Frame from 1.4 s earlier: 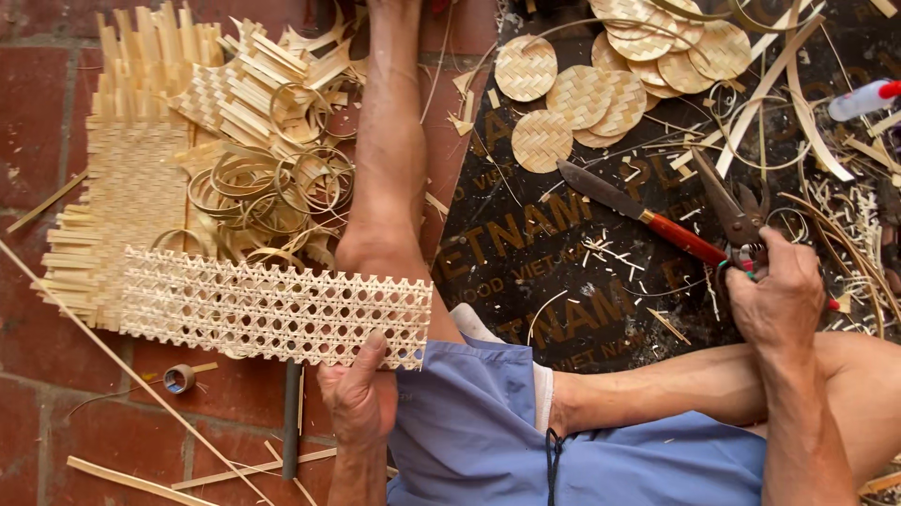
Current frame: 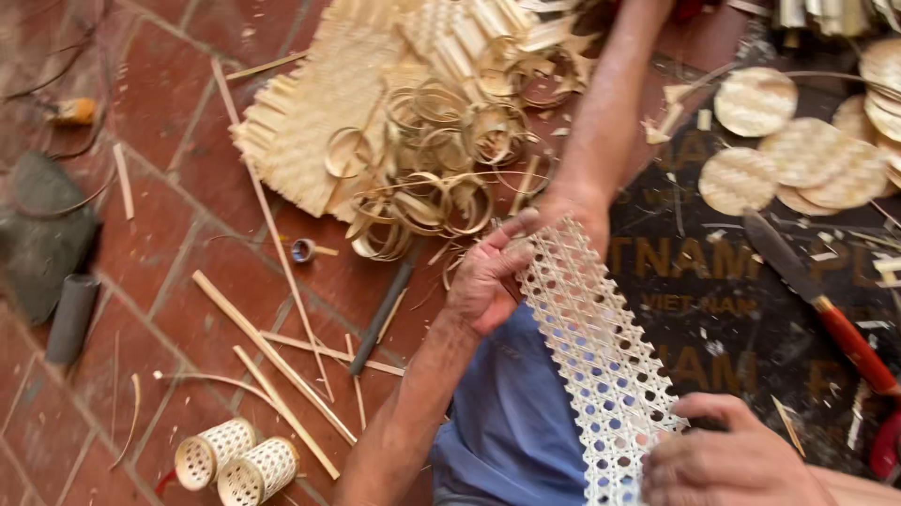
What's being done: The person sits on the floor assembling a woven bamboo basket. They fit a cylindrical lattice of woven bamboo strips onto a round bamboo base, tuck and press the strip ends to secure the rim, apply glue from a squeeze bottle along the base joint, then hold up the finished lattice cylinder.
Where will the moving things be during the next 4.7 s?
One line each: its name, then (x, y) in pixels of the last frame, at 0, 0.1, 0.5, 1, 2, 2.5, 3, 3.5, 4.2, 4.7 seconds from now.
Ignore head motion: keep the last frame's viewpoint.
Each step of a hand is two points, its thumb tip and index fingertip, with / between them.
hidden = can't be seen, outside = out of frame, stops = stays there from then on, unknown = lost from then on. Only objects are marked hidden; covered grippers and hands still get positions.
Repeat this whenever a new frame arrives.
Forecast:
woven bamboo lattice strip: (598, 358) (572, 343) (554, 290) (537, 255) (564, 236) (509, 289) (480, 300) (460, 313) (615, 330) (663, 340)
left hand: (532, 254)/(540, 218) (511, 255)/(518, 224) (529, 350)/(550, 329) (560, 291)/(549, 239) (534, 248)/(519, 219) (520, 319)/(480, 246) (498, 319)/(458, 260) (451, 328)/(430, 286) (629, 356)/(601, 254) (668, 378)/(685, 291)
right hand: (693, 505)/(661, 483) (661, 438)/(636, 421) (597, 288)/(584, 272) (567, 256)/(560, 246) (539, 207)/(533, 196) (524, 298)/(517, 289) (483, 316)/(484, 290) (453, 325)/(454, 297) (590, 386)/(644, 255) (653, 366)/(676, 331)

